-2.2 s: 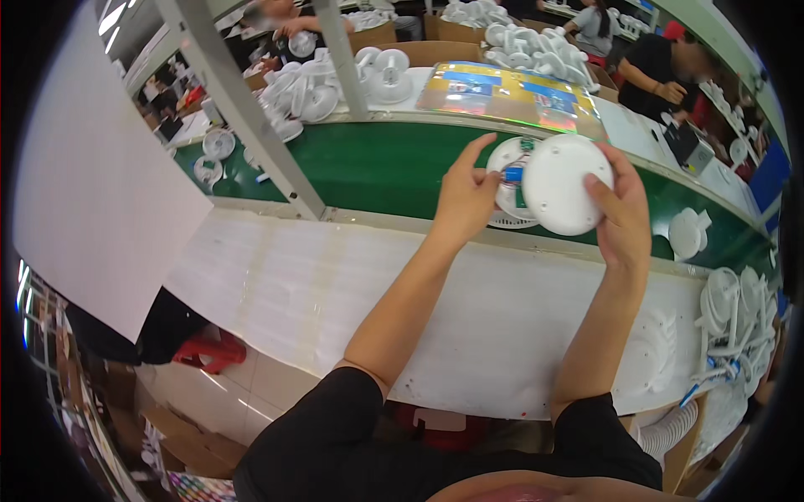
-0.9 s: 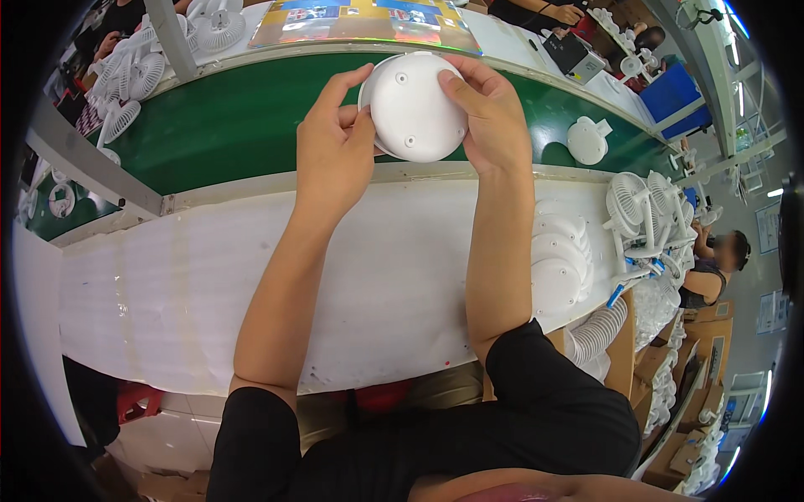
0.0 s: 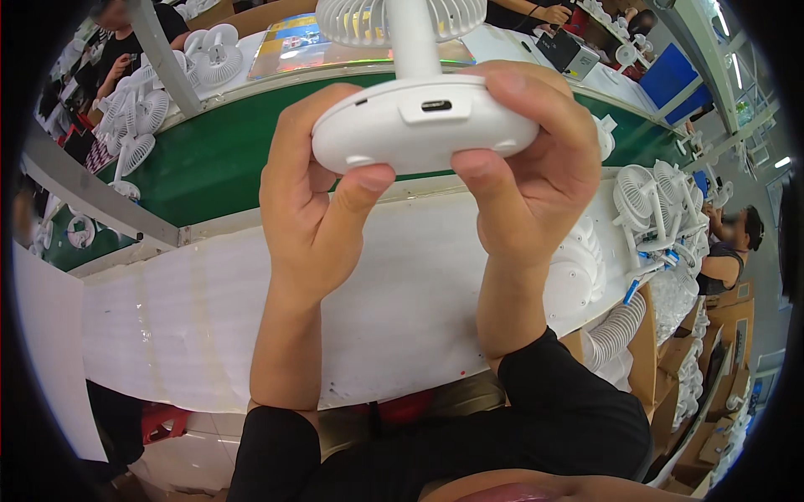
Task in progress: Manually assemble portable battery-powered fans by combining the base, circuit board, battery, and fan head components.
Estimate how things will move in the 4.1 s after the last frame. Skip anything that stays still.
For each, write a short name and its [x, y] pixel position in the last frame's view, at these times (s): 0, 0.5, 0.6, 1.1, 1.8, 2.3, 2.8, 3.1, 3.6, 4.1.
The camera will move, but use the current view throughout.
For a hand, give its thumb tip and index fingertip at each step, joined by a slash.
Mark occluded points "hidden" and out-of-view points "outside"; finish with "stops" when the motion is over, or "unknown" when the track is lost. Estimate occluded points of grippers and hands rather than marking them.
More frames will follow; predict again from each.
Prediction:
white portable fan: [418, 90] [429, 121] [457, 145] [274, 156] [291, 178] [254, 192] [266, 216] [263, 220] [254, 224] [245, 231]
round white base cover: [423, 148] [429, 179] [453, 194] [277, 193] [246, 214] [224, 230] [221, 246] [220, 257] [214, 269] hidden
left hand: [386, 160]/[353, 85] [389, 201]/[373, 126] [412, 214]/[405, 138] [202, 140]/[236, 141] [198, 148]/[241, 155] [145, 132]/[181, 109] [128, 175]/[198, 160] [129, 168]/[191, 136] [128, 178]/[201, 142] [140, 202]/[210, 179]
right hand: [434, 158]/[474, 68] [413, 210]/[455, 101] [428, 228]/[464, 135] [278, 229]/[280, 166] [291, 237]/[267, 161] [282, 254]/[239, 135] [269, 262]/[241, 151] [266, 262]/[247, 138] [267, 324]/[233, 124] [261, 312]/[247, 105]

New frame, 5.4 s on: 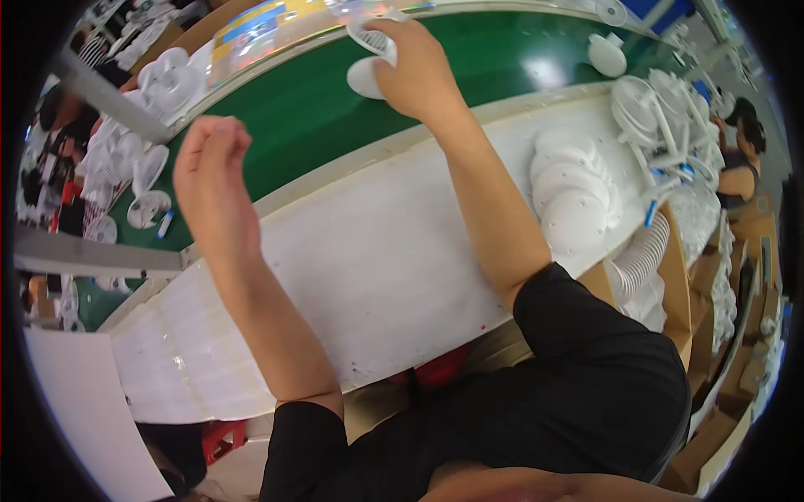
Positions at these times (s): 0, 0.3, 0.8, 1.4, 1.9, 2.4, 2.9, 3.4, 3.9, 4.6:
white portable fan: [371, 65] [389, 62] stops
round white base cover: [364, 79] [363, 82] [356, 95] stops
white portable fan: hidden hidden hidden [158, 222] [158, 222] [167, 209] [198, 220] [221, 280] [230, 173] [268, 151]
round white base cover: [574, 221] [574, 221] [559, 214] [194, 171] [397, 177] [384, 163] [410, 159] stops
blue cylindrical battery: hidden hidden hidden [178, 241] [178, 241] [219, 215] [274, 186] [342, 269] [317, 209] [352, 179]
left hand: [214, 136]/[221, 139] [188, 150]/[197, 152] [169, 180]/[178, 176] [175, 136]/[199, 105] [189, 214]/[163, 220] [194, 208]/[181, 209] [203, 186]/[216, 173] [234, 191]/[271, 177] [237, 152]/[223, 147] [274, 136]/[276, 126]
right hand: [375, 64]/[364, 31] [372, 150]/[336, 134] [563, 239]/[585, 206] [329, 120]/[316, 7] [392, 133]/[377, 131] [377, 123]/[366, 119] [408, 118]/[402, 113] [437, 87]/[433, 77] [292, 139]/[281, 112] [296, 107]/[285, 98]

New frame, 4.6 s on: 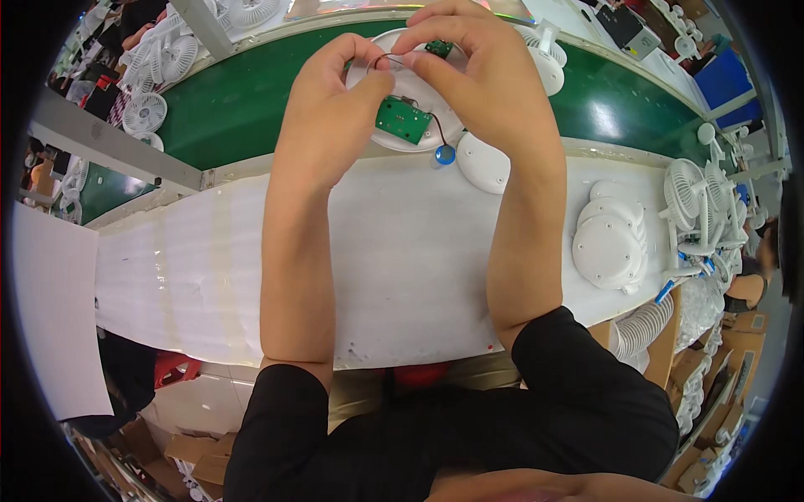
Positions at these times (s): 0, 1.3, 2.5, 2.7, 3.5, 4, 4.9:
white portable fan: [412, 94] [454, 105] [436, 64] [429, 64] [429, 69] [423, 81] [416, 71]
blue cylindrical battery: [443, 156] [469, 158] [435, 47] [428, 52] [422, 57] [399, 59] [430, 57]
left hand: [381, 80]/[385, 71] [396, 102]/[405, 91] [391, 52]/[381, 66] [396, 57]/[379, 73] [388, 54]/[367, 72] [362, 45]/[350, 60] [384, 63]/[386, 31]
right hand: [417, 64]/[409, 50] [437, 69]/[429, 58] [466, 45]/[460, 33] [455, 55]/[454, 37] [448, 68]/[431, 47] [461, 83]/[444, 58] [481, 175]/[510, 144]

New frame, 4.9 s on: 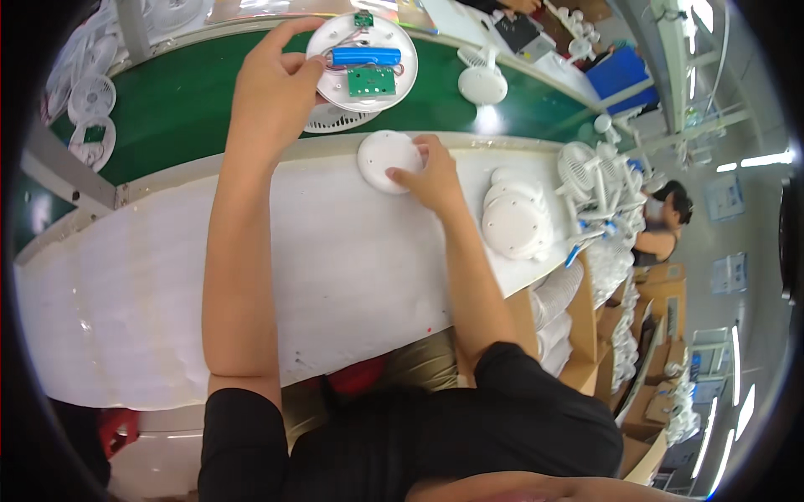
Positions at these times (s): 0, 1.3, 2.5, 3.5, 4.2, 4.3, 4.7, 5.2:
white portable fan: [362, 65] [341, 61] [441, 14] [403, 40] [372, 99] [370, 94] [388, 77] [434, 85]
round white base cover: [389, 162] [378, 75] [395, 85] [317, 123] [275, 159] [268, 165] [240, 194] hidden
left hand: [319, 64]/[320, 36] [324, 82]/[332, 61] [367, 103]/[360, 15] [213, 40]/[267, 50] [182, 48]/[252, 23] [174, 33]/[247, 11] [124, 32]/[222, 16] outside/[290, 13]
right hand: [392, 173]/[416, 142] [402, 66]/[422, 38] [419, 91]/[471, 15] [330, 143]/[375, 43] [320, 132]/[283, 76] [306, 134]/[269, 65] [317, 181]/[271, 68] [306, 212]/[261, 84]

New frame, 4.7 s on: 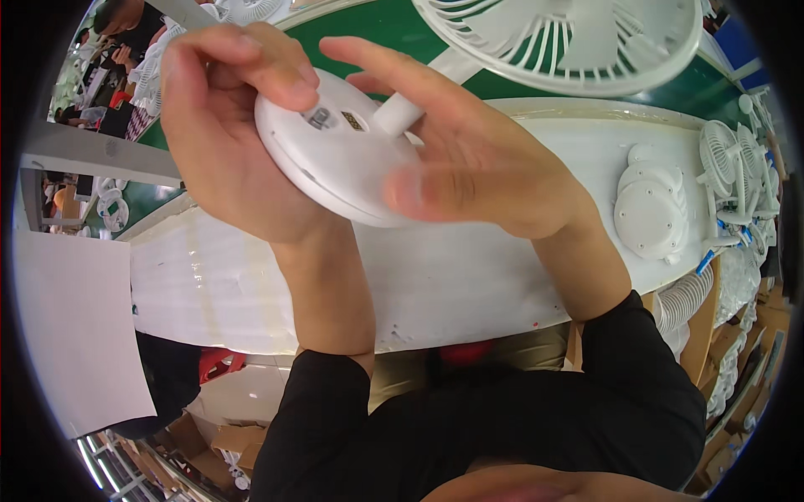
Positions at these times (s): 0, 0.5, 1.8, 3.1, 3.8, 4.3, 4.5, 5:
white portable fan: [358, 136] [390, 151] [451, 207] [354, 177] [514, 44] [580, 36] stops
round white base cover: [320, 195] hidden hidden [327, 230] [503, 53] [552, 48] [575, 48] [575, 48]
white portable fan: [209, 108] [209, 108] [209, 108] [209, 108] [302, 79] [390, 124] [421, 149] [415, 57]
blue cylindrical battery: hidden hidden hidden hidden [264, 88] [443, 118] [425, 211] [454, 143]
left hand: [158, 92]/[242, 48] [188, 51]/[293, 35] [139, 177]/[363, 156] [195, 122]/[303, 68] [284, 104]/[274, 93] [371, 98]/[386, 72] [417, 121]/[425, 93] [392, 43]/[361, 40]
right hand: [380, 195]/[341, 61] [375, 222]/[335, 78] [410, 291]/[355, 39] [405, 240]/[329, 54] [527, 37]/[525, 14] [494, 43]/[475, 23] [442, 116]/[410, 77] [454, 72]/[438, 55]

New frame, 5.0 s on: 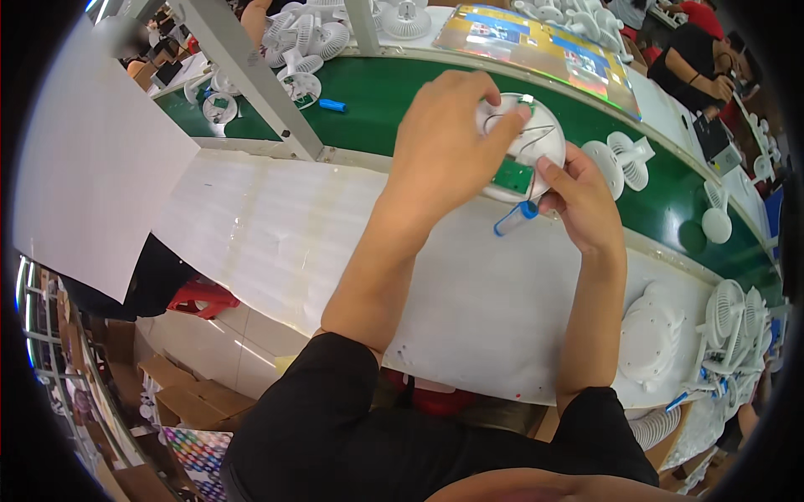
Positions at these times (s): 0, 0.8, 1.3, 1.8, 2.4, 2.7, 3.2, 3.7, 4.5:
white portable fan: [525, 144] [521, 132] [516, 135] [519, 139] [538, 155] [541, 166] [546, 169] [534, 120] [544, 135]
blue cylindrical battery: [515, 218] [480, 193] [482, 195] [493, 202] [539, 221] [535, 230] [544, 227] [566, 162] [549, 131]
left hand: [510, 123]/[490, 109] [497, 128]/[493, 114] [494, 125]/[496, 112] [492, 124]/[485, 122] [526, 145]/[528, 138] [528, 156]/[534, 132] [517, 161]/[534, 149] [498, 119]/[501, 112] [525, 124]/[511, 128]
right hand: [538, 165]/[530, 146] [514, 164]/[516, 130] [517, 171]/[514, 132] [526, 173]/[522, 138] [551, 150]/[548, 131] [554, 152]/[549, 139] [556, 156]/[548, 141] [564, 156]/[554, 153] [575, 140]/[569, 127]

